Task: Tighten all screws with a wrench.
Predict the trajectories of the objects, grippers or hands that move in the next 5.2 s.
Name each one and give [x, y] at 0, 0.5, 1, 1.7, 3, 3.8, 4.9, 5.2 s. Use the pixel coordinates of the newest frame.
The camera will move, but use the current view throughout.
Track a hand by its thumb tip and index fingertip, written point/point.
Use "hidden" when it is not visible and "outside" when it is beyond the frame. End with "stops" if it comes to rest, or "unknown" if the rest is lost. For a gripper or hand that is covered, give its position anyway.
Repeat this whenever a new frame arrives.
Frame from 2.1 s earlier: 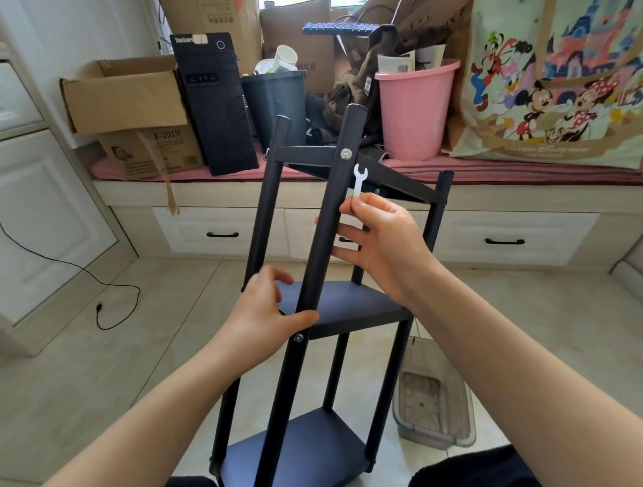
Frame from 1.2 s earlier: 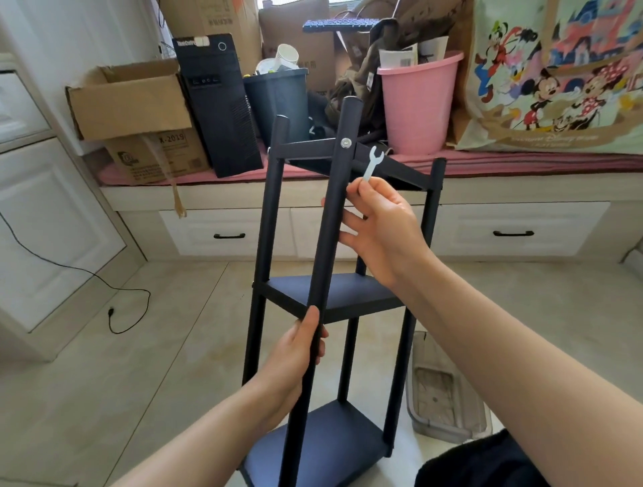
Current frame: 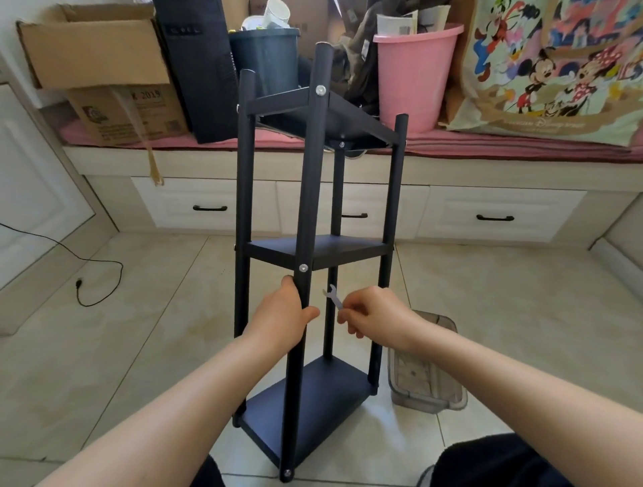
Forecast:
black three-tier shelf rack: [316, 251] [303, 249] stops
small silver wrench: [336, 299] [302, 283] [302, 281] [304, 272] [293, 274] [295, 271] stops
left hand: [316, 302]/[300, 283] [303, 301]/[285, 281] [296, 298]/[277, 277] [301, 300]/[285, 278] [294, 307]/[283, 279] [294, 308]/[280, 277] [291, 306]/[280, 278] [285, 305]/[275, 276]
right hand: [339, 309]/[336, 320] [308, 290]/[300, 300] [304, 289]/[294, 296] [305, 277]/[296, 278] [290, 286]/[282, 280] [297, 276]/[292, 271] [306, 277]/[297, 270] [304, 275]/[295, 273]

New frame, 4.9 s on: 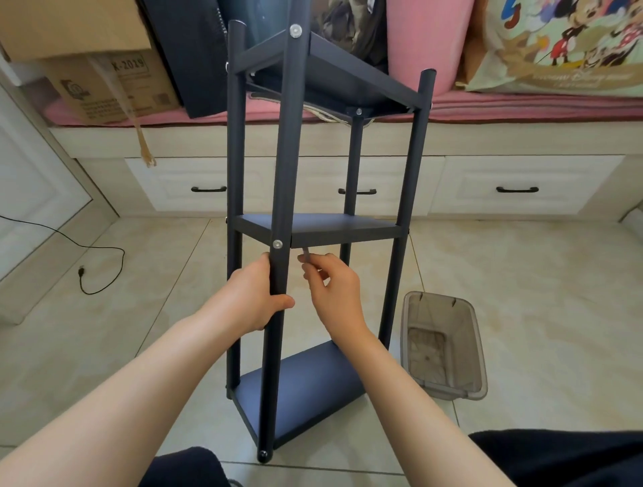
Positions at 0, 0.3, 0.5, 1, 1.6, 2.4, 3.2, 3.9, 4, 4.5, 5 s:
black three-tier shelf rack: [311, 229] [308, 228] [304, 228] [298, 226] [300, 229] [299, 235] [295, 241] [294, 250] [293, 251] [287, 250] [282, 249]
small silver wrench: [306, 255] [302, 255] [291, 256] [281, 247] [327, 254] [386, 264] [378, 208] [359, 224] [355, 225] [299, 194] [246, 175]
left hand: [293, 298]/[281, 266] [287, 296]/[275, 263] [282, 296]/[270, 263] [279, 291]/[266, 258] [270, 296]/[262, 268] [260, 307]/[252, 280] [215, 293]/[210, 282] [218, 288]/[198, 257] [219, 283]/[183, 251] [339, 312]/[316, 239] [300, 309]/[288, 237]
right hand: [309, 264]/[299, 257] [306, 262]/[297, 260] [297, 261]/[290, 262] [283, 249]/[282, 244] [270, 252]/[268, 248] [387, 270]/[390, 271] [374, 222]/[371, 226] [360, 233]/[356, 237] [355, 235]/[352, 237] [301, 205]/[297, 205] [250, 184]/[248, 183]

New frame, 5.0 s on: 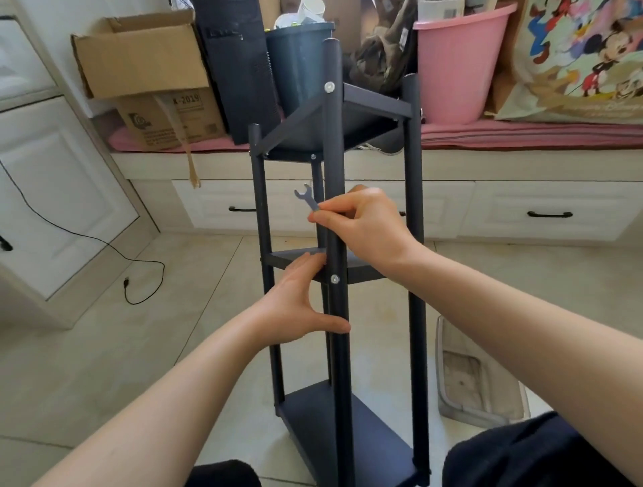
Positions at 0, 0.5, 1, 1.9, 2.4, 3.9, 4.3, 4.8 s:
black three-tier shelf rack: [337, 266] [314, 271] [311, 269] [324, 265] stops
small silver wrench: [309, 200] [290, 223] [347, 299] [322, 286] [317, 286] [324, 286] [316, 287] [314, 293]
left hand: [351, 323]/[339, 255] [338, 311]/[323, 263] [323, 312]/[310, 260] [325, 315]/[319, 258] [327, 315]/[321, 258] [324, 314]/[321, 256] [325, 315]/[319, 257] [315, 318]/[316, 261]
right hand: [313, 208]/[310, 207] [294, 232]/[291, 231] [351, 308]/[348, 321] [327, 290]/[320, 293] [322, 294]/[313, 295] [328, 288]/[323, 298] [318, 290]/[312, 292] [304, 293]/[300, 287]

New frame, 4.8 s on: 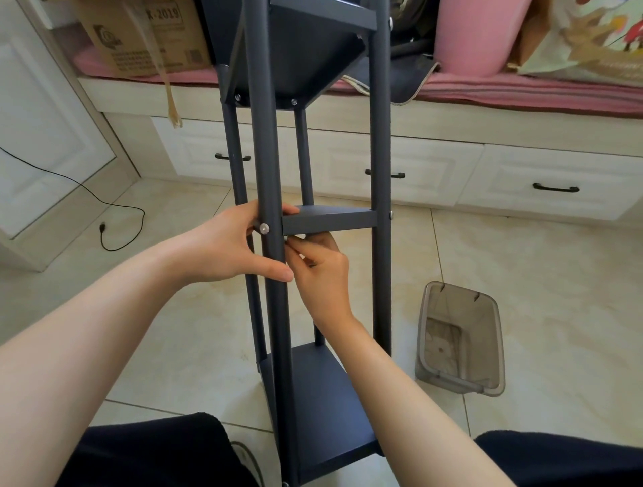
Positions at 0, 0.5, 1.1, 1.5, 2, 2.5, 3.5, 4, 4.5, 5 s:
black three-tier shelf rack: [309, 219] [310, 219] [307, 222] [330, 231] [335, 225] [339, 221] [319, 222] [320, 219] [315, 212] [308, 210]
small silver wrench: [296, 247] [294, 252] [394, 224] [401, 152] [389, 131] [368, 122] [321, 117] [363, 246] [331, 265] [303, 264]
left hand: [294, 274]/[300, 211] [300, 272]/[301, 208] [292, 280]/[290, 211] [294, 295]/[307, 222] [286, 284]/[295, 215] [275, 263]/[243, 178] [341, 261]/[334, 221] [327, 264]/[325, 215] [308, 249]/[305, 214] [301, 258]/[300, 219]
right hand: [285, 246]/[281, 240] [294, 267]/[286, 266] [395, 235]/[394, 252] [393, 170]/[385, 180] [380, 150]/[376, 156] [361, 143]/[354, 147] [318, 140]/[308, 147] [379, 256]/[377, 273] [333, 275]/[329, 282] [306, 279]/[296, 286]

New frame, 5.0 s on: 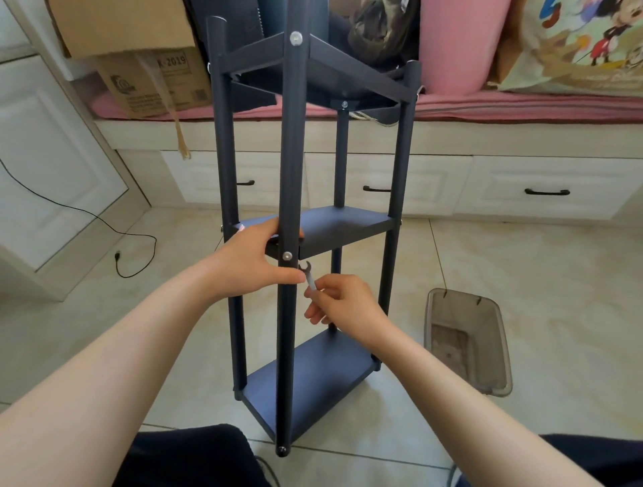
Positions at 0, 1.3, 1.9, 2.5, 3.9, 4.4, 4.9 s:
small silver wrench: [309, 277] [305, 263] [302, 262] [298, 261] hidden [290, 262] [297, 263]
left hand: [307, 272]/[305, 237] [303, 276]/[305, 232] [302, 277]/[308, 232] [301, 269]/[303, 225] [287, 273]/[291, 228] stops
right hand: [312, 291]/[304, 298] [306, 266]/[299, 263] [298, 263]/[295, 263] [300, 269]/[295, 267] [278, 267]/[271, 265] [293, 269]/[288, 265] [306, 268]/[297, 266]

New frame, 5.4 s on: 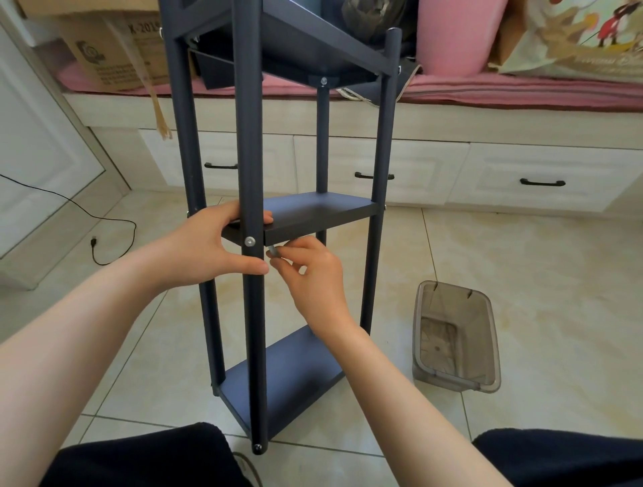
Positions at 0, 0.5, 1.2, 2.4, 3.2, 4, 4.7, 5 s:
black three-tier shelf rack: [288, 216] [293, 217] [296, 216] [316, 237] [330, 224] [327, 245] [310, 233] [311, 231]
small silver wrench: [272, 252] [274, 255] [295, 260] [442, 156] [432, 139] [394, 135] [308, 102] [315, 71]
left hand: [268, 264]/[271, 216] [271, 269]/[276, 221] [273, 266]/[280, 220] [263, 240]/[260, 217] [237, 214]/[238, 204] [227, 228]/[228, 227] [367, 249]/[362, 224] [342, 233]/[336, 218]
right hand: [275, 257]/[269, 250] [265, 253]/[257, 253] [297, 273]/[290, 271] [430, 169]/[433, 170] [436, 149]/[429, 149] [401, 145]/[392, 139] [314, 116]/[309, 111] [313, 100]/[303, 99]

